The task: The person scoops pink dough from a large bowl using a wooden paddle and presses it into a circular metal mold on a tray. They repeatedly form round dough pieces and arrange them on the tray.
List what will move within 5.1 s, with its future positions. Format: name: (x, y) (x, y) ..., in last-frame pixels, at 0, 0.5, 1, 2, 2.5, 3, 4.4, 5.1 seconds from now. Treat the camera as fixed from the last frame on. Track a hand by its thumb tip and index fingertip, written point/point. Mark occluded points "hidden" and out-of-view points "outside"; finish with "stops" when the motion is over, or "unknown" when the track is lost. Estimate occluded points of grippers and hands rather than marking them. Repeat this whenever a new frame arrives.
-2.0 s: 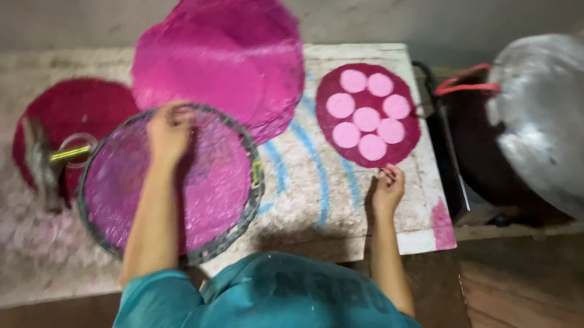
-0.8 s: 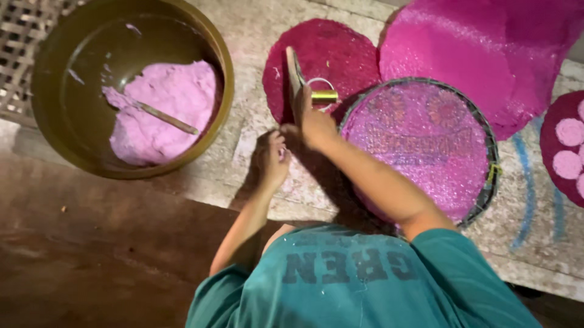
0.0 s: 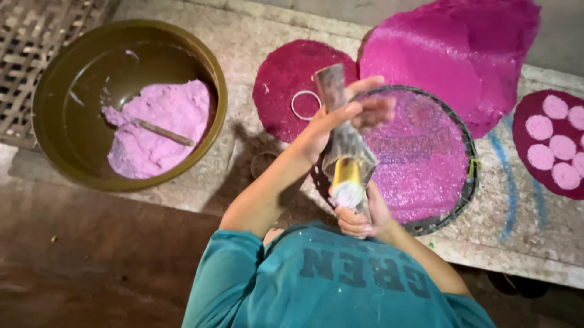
wooden dough press with brass nozzle: (347, 150) (362, 163) (271, 149) (54, 11) outside outside (52, 98) (7, 92)
left hand: (357, 107)/(377, 78) (375, 124)/(396, 94) (249, 90)/(264, 70) outside/(15, 10) (43, 99)/(61, 81) (14, 183)/(54, 155) (66, 149)/(85, 132) (26, 72)/(22, 44)
right hand: (363, 177)/(338, 199) (373, 185)/(367, 220) (318, 153)/(289, 182) (92, 29)/(134, 41) (25, 93)/(40, 55) (64, 173)/(89, 146) (82, 96)/(47, 105) (127, 74)/(132, 61)

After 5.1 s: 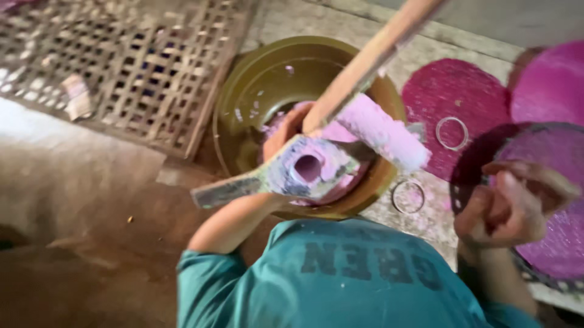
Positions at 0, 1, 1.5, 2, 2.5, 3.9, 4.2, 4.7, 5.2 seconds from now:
wooden dough press with brass nozzle: (315, 159) (297, 175) (250, 129) (265, 121) (295, 119) (292, 122) (297, 128) (295, 121) (264, 101)
wooden paddle: hidden hidden hidden hidden (391, 143) (335, 134) (400, 155) (343, 125) (362, 112)
left hand: (315, 134)/(311, 106) (298, 147)/(278, 119) (272, 128)/(256, 112) (284, 127)/(264, 105) (314, 135)/(300, 97) (296, 127)/(297, 101) (310, 139)/(302, 103) (303, 119)/(294, 84) (284, 103)/(272, 85)
right hand: (475, 183)/(490, 173) (342, 143)/(338, 136) (308, 128)/(308, 130) (345, 174)/(326, 166) (413, 147)/(394, 137) (376, 155)/(362, 142) (336, 150)/(335, 136) (398, 138)/(379, 116) (387, 136)/(378, 106)

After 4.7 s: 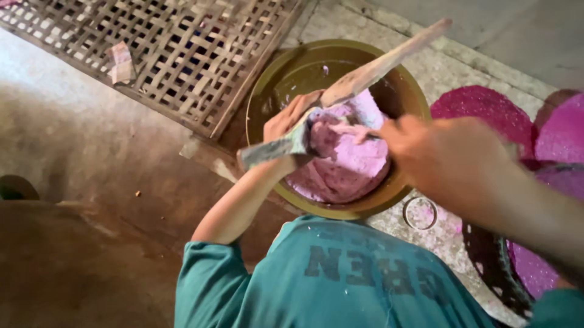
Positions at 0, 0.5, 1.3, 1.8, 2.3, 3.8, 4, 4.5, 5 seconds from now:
wooden dough press with brass nozzle: (315, 128) (286, 107) (282, 59) (410, 173) outside outside outside (572, 217) (567, 204)
wooden paddle: (365, 133) (384, 121) (346, 148) (350, 159) (354, 169) stops
left hand: (323, 126)/(317, 92) (305, 110)/(295, 92) (289, 66)/(262, 41) (377, 203)/(394, 181) (570, 269)/outside (539, 158)/outside (541, 145)/(566, 166) (513, 146)/(525, 159) (513, 133)/(527, 149)
right hand: (418, 149)/(400, 127) (407, 147)/(399, 117) (346, 155)/(343, 139) (519, 161)/(476, 90) outside outside/(567, 290) outside outside outside/(566, 242)

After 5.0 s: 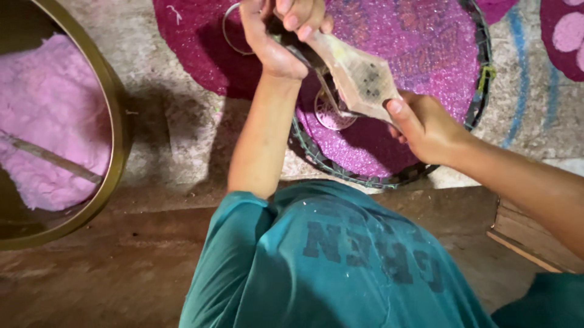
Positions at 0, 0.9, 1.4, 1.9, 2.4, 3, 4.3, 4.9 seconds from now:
wooden dough press with brass nozzle: (356, 77) (363, 73) (496, 92) (488, 89) (383, 47) (374, 44) outside outside
wooden paddle: (53, 158) (53, 158) (53, 158) (53, 158) (53, 158) (53, 158) (53, 158) outside
ring mold: (336, 109) (336, 109) (345, 109) (352, 63) (330, 3) stops
left hand: outside/(280, 14) outside (339, 137)/(342, 70) (368, 77)/(357, 7) outside unknown
right hand: (394, 103)/(382, 113) (408, 100)/(387, 91) (523, 156)/(472, 116) (519, 143)/(459, 118) (424, 67)/(415, 85) (409, 63)/(410, 74) outside/(358, 323) unknown

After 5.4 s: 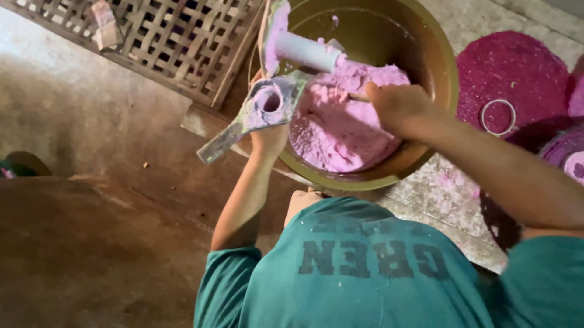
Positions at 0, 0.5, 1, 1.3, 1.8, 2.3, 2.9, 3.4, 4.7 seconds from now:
wooden dough press with brass nozzle: (272, 91) (280, 87) (354, 111) (331, 111) (323, 108) (320, 93) (318, 61) (290, 29) outside
wooden paddle: (358, 97) (377, 162) (384, 120) (382, 133) (379, 128) (375, 118) (380, 90) (365, 112) (363, 136)
left hand: (288, 98)/(282, 85) (300, 92)/(295, 76) (356, 122)/(356, 92) (344, 131)/(337, 95) (345, 123)/(337, 84) (332, 96)/(324, 63) (320, 68)/(309, 36) (316, 60)/(313, 37) outside
right hand: (371, 107)/(370, 102) (395, 168)/(367, 157) (414, 136)/(408, 131) (442, 157)/(442, 143) (431, 149)/(422, 127) (427, 146)/(417, 123) (386, 120)/(386, 93) (385, 127)/(381, 96) outside

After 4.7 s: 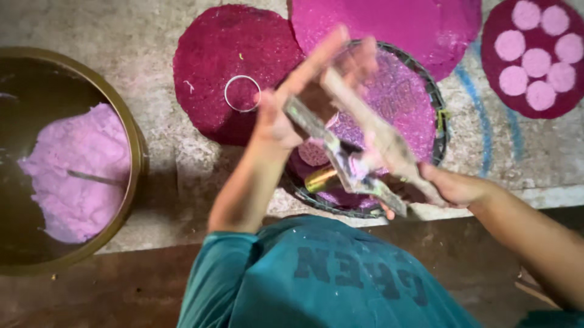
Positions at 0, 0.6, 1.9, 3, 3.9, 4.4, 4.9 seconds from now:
wooden dough press with brass nozzle: (365, 150) (350, 76) (442, 105) (441, 117) (319, 104) (320, 95) (329, 91)
round black-rimmed tray with pink mesh: (370, 129) (370, 129) (360, 121) (354, 109) stops
ring mold: (316, 91) (316, 91) (316, 91) (321, 103) (308, 117) stops
left hand: (269, 104)/(342, 42) outside/(302, 12) (293, 97)/(295, 85) (321, 129)/(304, 69) (252, 54)/(266, 63) (258, 40)/(271, 52) (273, 41)/(284, 52)
right hand: (429, 156)/(387, 178) (385, 89)/(377, 123) (415, 159)/(405, 127) (414, 169)/(415, 140) (349, 118)/(361, 150) (345, 113)/(352, 132) (356, 108)/(362, 128)

